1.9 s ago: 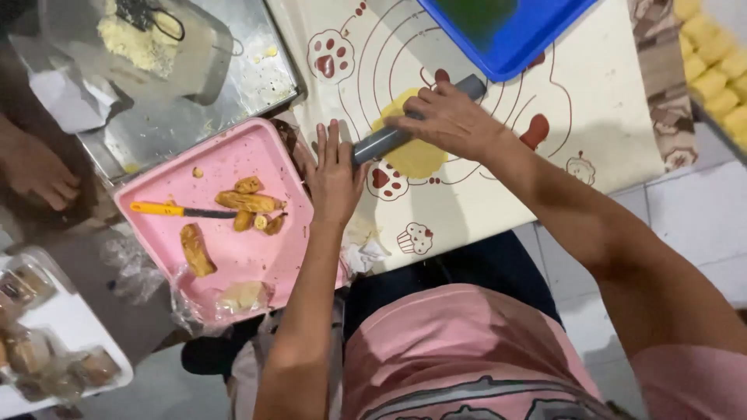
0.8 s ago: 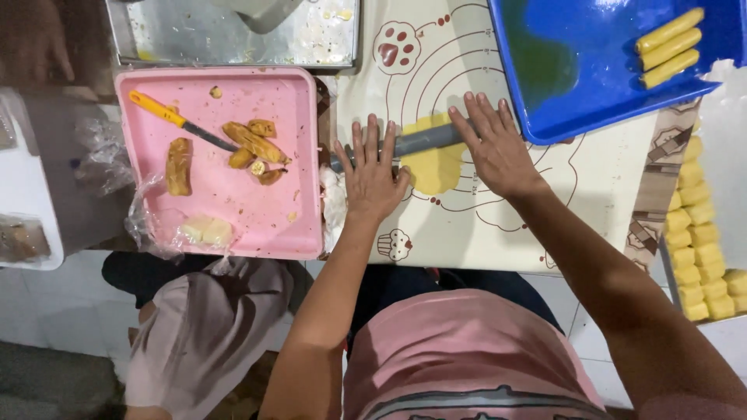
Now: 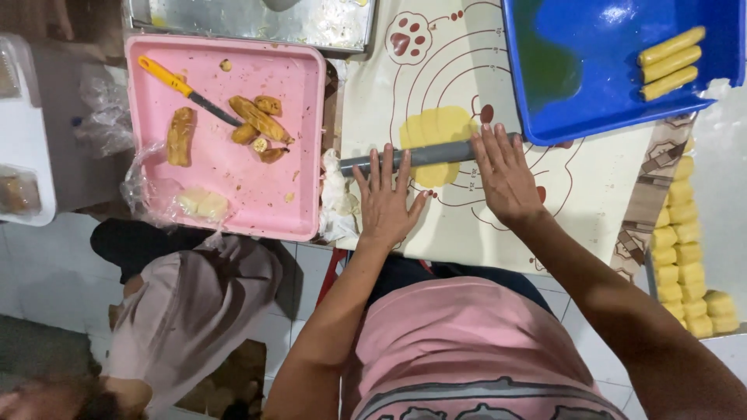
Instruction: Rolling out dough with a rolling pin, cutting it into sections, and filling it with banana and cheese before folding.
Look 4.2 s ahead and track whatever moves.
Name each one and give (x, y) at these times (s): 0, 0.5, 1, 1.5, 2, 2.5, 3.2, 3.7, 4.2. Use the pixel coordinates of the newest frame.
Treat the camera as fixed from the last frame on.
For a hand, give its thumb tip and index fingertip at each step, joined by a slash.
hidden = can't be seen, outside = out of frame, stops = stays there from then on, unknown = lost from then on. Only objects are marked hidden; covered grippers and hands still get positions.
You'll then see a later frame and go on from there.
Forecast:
gray rolling pin: (430, 155) (428, 152) (431, 181) (425, 170) (427, 191) (441, 143) (449, 128) (441, 138) (430, 131)
left hand: (425, 191)/(409, 151) (422, 179)/(415, 133) (427, 222)/(425, 180) (412, 189)/(404, 148) (408, 232)/(407, 194) (402, 131)/(403, 93) (476, 114)/(485, 76) (445, 125)/(459, 89) (427, 131)/(437, 95)
right hand: (495, 171)/(472, 135) (484, 161)/(458, 130) (490, 210)/(467, 182) (458, 190)/(462, 150) (461, 211)/(458, 190) (456, 198)/(473, 171) (445, 190)/(466, 162) (430, 204)/(444, 170) (436, 186)/(452, 160)

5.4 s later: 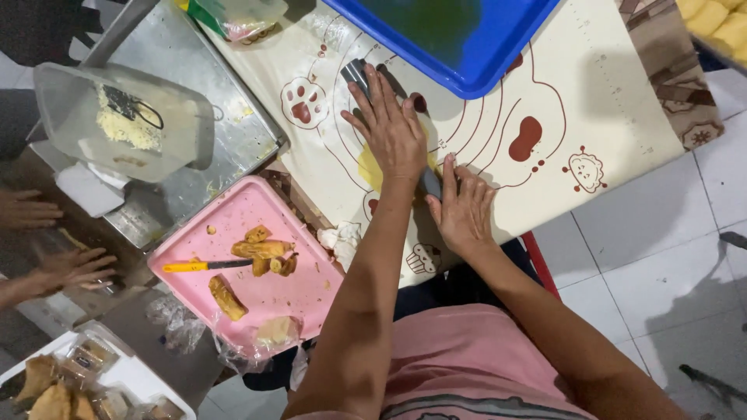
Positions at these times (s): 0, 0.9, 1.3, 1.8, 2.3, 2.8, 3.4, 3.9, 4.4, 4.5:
gray rolling pin: (403, 146) (414, 133) (414, 124) (407, 152) (417, 136) (417, 135) (422, 158) (434, 149) (432, 151) (416, 159)
left hand: (407, 102)/(379, 75) (430, 85)/(399, 57) (364, 109)/(344, 84) (386, 101)/(359, 72) (417, 80)/(386, 59) (364, 99)/(341, 70) (417, 102)/(390, 78) (455, 86)/(417, 53) (393, 96)/(374, 66) (366, 104)/(338, 79)
right hand: (430, 194)/(452, 157) (452, 192)/(449, 166) (437, 179)/(450, 148) (431, 192)/(446, 158) (450, 187)/(463, 152) (442, 188)/(453, 151) (444, 204)/(468, 166) (463, 192)/(480, 157) (453, 195)/(463, 159) (442, 202)/(452, 169)

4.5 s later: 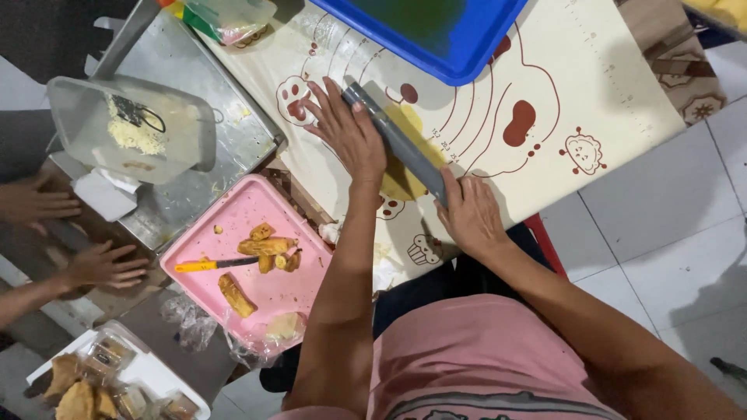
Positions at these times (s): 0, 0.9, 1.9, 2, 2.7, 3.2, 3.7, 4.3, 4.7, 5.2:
gray rolling pin: (410, 156) (416, 159) (430, 152) (431, 151) (396, 180) (427, 161) (440, 148) (428, 162) (438, 146) (424, 161)
left hand: (354, 104)/(326, 80) (380, 104)/(348, 75) (413, 87)/(377, 70) (415, 86)/(376, 68) (355, 123)/(330, 100) (415, 100)/(384, 81) (438, 81)/(402, 57) (349, 90)/(342, 60) (349, 80)/(344, 53) (371, 107)/(341, 82)
right hand: (438, 199)/(446, 165) (445, 203)/(452, 167) (463, 201)/(476, 164) (464, 201)/(475, 163) (423, 216)/(424, 184) (454, 209)/(466, 173) (462, 202)/(474, 161) (453, 201)/(460, 166) (466, 194)/(471, 161) (461, 206)/(445, 180)

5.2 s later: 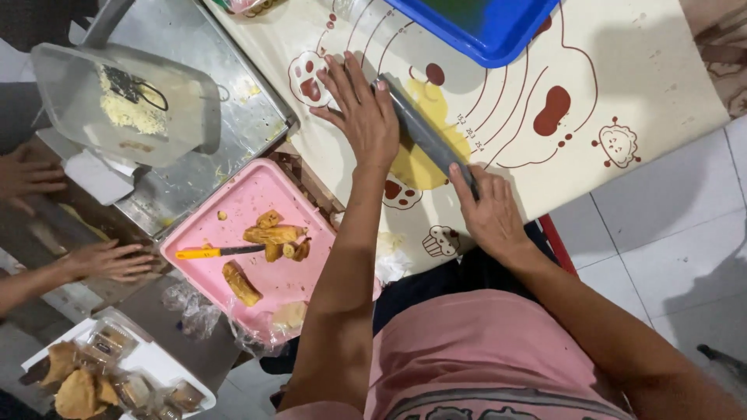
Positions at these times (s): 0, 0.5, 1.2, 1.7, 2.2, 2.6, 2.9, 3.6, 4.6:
gray rolling pin: (433, 145) (444, 129) (427, 145) (425, 158) (416, 163) (413, 165) (414, 167) (413, 167) (425, 170)
left hand: (378, 84)/(347, 55) (409, 58)/(382, 21) (396, 87)/(386, 51) (399, 94)/(380, 65) (397, 106)/(370, 72) (389, 116)/(361, 82) (373, 105)/(346, 73) (398, 111)/(375, 74) (381, 85)/(361, 52)
right hand: (469, 193)/(454, 164) (467, 183)/(472, 147) (449, 192)/(465, 154) (448, 199)/(446, 170) (449, 214)/(432, 185) (443, 219)/(423, 193) (444, 207)/(444, 174) (443, 215)/(435, 184) (446, 207)/(450, 176)

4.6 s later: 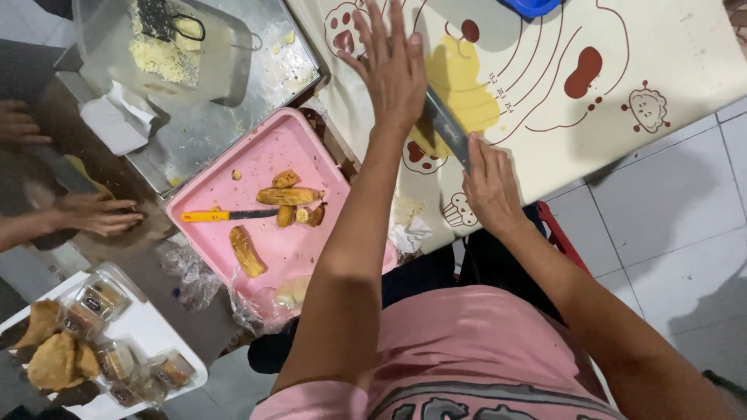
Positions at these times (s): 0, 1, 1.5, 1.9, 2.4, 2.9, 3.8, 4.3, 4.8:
gray rolling pin: (448, 128) (416, 136) (436, 112) (448, 108) (459, 100) (448, 95) (452, 91) (451, 84) (440, 96)
left hand: (411, 36)/(394, 0) (390, 99)/(369, 65) (449, 74)/(423, 33) (468, 51)/(436, 18) (482, 40)/(447, 6) (417, 59)/(392, 29) (467, 35)/(428, 1) (404, 147)/(374, 123) (437, 149)/(409, 123)
right hand: (466, 172)/(475, 134) (449, 195)/(435, 163) (466, 170)/(469, 138) (476, 171)/(493, 130) (485, 164)/(504, 123) (479, 157)/(492, 115) (479, 153)/(498, 102) (492, 160)/(491, 105) (484, 169)/(474, 113)

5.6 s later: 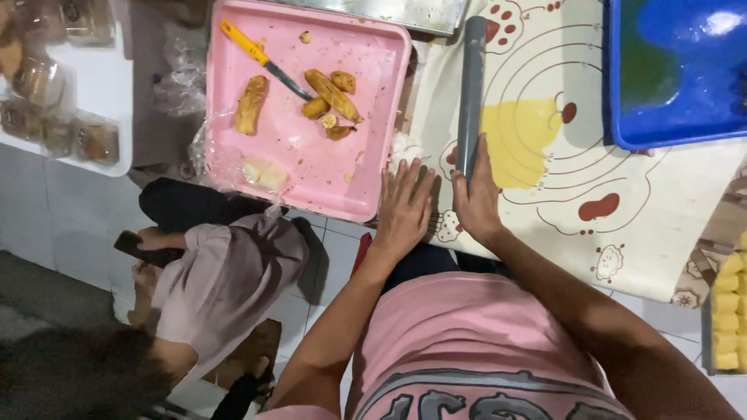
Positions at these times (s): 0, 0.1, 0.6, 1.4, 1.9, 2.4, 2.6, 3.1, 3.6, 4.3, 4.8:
gray rolling pin: (469, 106) (461, 105) (452, 90) (443, 55) stops
yellow-handled knife: (266, 62) (266, 62) (266, 62) (266, 62) (239, 9) outside (302, 22) (298, 53) (283, 78) (294, 90) (351, 90)
long peeled banana piece: (250, 105) (250, 105) (250, 105) (236, 76) (224, 75) (207, 79) (212, 81) (253, 82) (234, 96) (254, 113) (260, 57)
left hand: (428, 196)/(435, 169) (404, 194)/(408, 168) (303, 143)/(294, 116) (233, 92)/(213, 84) (196, 77)/(219, 79) (172, 89)/(200, 77) (175, 88)/(202, 75) (222, 85)/(242, 75) (206, 99)/(219, 63) (220, 110)/(242, 76) (258, 70)/(234, 26)
right hand: (455, 170)/(483, 133) (440, 165)/(471, 127) (408, 150)/(436, 110) (241, 57)/(215, 38) (220, 13)/(200, 11) outside (281, 43)/(280, 31) (245, 58)/(257, 61) (237, 66)/(240, 65) (248, 87)/(242, 59) (313, 85)/(320, 81)

